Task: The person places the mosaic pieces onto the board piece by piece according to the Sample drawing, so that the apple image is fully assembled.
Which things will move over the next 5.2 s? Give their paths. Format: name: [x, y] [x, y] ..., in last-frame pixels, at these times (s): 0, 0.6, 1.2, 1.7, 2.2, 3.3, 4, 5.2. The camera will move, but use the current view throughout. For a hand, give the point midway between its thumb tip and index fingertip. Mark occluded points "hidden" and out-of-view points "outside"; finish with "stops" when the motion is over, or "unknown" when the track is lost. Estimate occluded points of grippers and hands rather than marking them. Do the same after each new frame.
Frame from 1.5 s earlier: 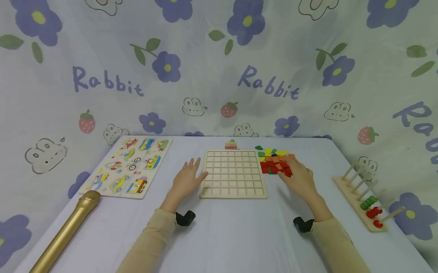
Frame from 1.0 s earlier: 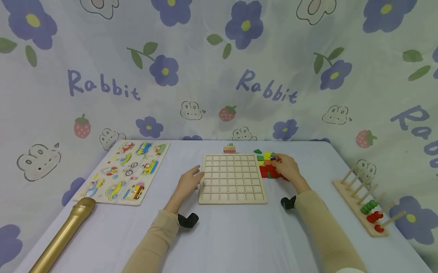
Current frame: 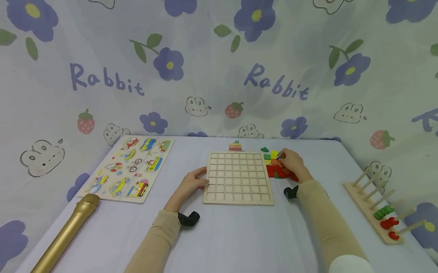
blue mosaic piece: [279, 155] [235, 156] [227, 158] [226, 161] stops
rounded green mosaic piece: [265, 150] [265, 150] [265, 150] [265, 150] [265, 150] [264, 149] [259, 147] [235, 156]
right hand: [278, 159] [232, 155] [223, 159] [223, 161] [225, 159] [261, 148] [252, 145] [234, 153]

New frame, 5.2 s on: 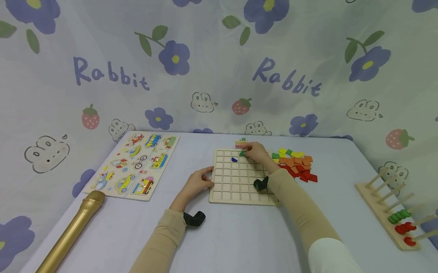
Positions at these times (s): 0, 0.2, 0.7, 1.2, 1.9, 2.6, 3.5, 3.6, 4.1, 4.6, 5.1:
square green mosaic piece: [275, 155] [275, 155] [275, 155] [275, 155] [253, 153] stops
right hand: [240, 151] [247, 148] [270, 152] [271, 156] [251, 151] [248, 153] [285, 155] [287, 159] [285, 176] stops

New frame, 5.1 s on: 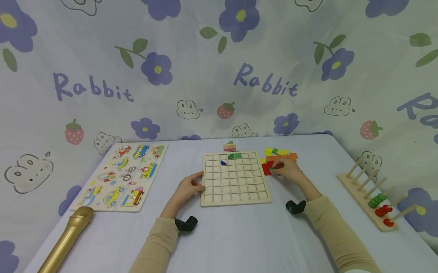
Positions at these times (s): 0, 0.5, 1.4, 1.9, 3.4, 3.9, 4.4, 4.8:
rounded green mosaic piece: [272, 170] [260, 161] [237, 161] stops
green mosaic piece: [276, 151] [276, 151] [276, 151] [276, 151] [274, 151] [265, 148] [234, 155] [231, 160]
right hand: [270, 171] [257, 162] [237, 160] [236, 160] [273, 152] [261, 147] [232, 154] [228, 160]

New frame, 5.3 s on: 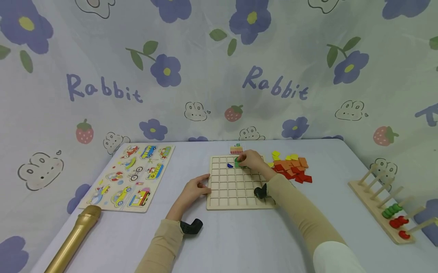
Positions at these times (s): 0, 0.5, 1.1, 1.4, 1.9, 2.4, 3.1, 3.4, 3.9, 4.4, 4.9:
yellow mosaic piece: [276, 158] [276, 158] [276, 158] [275, 158] [272, 160] [268, 158] [223, 165] [216, 171] stops
right hand: [234, 164] [256, 157] [273, 158] [272, 159] [269, 160] [266, 158] [218, 163] [211, 169] [212, 170] [238, 156] [266, 151]

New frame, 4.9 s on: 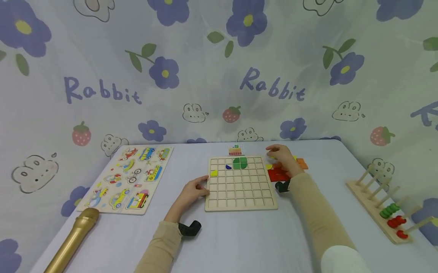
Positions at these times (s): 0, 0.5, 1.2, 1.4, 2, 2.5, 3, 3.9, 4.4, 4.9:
yellow mosaic piece: [271, 155] [272, 156] [247, 154] [236, 160] [220, 169] [220, 172] stops
yellow mosaic piece: [270, 167] [270, 167] [270, 167] [270, 167] [270, 167] [270, 167] [270, 167] [269, 166] [270, 166] [260, 159]
right hand: [264, 152] [269, 157] [244, 152] [233, 158] [217, 169] [217, 171] [218, 172] [262, 163] [266, 167] [254, 159]

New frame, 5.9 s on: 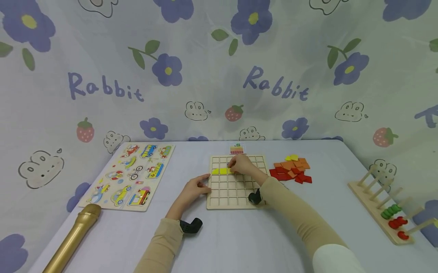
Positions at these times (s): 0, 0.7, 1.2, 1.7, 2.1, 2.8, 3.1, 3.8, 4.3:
yellow mosaic piece: [289, 158] [289, 158] [288, 158] [288, 158] [287, 159] [282, 152] [255, 158] [239, 171] [239, 171]
right hand: [225, 171] [236, 165] [274, 156] [286, 157] [286, 159] [277, 157] [250, 158] [235, 171] [240, 167]

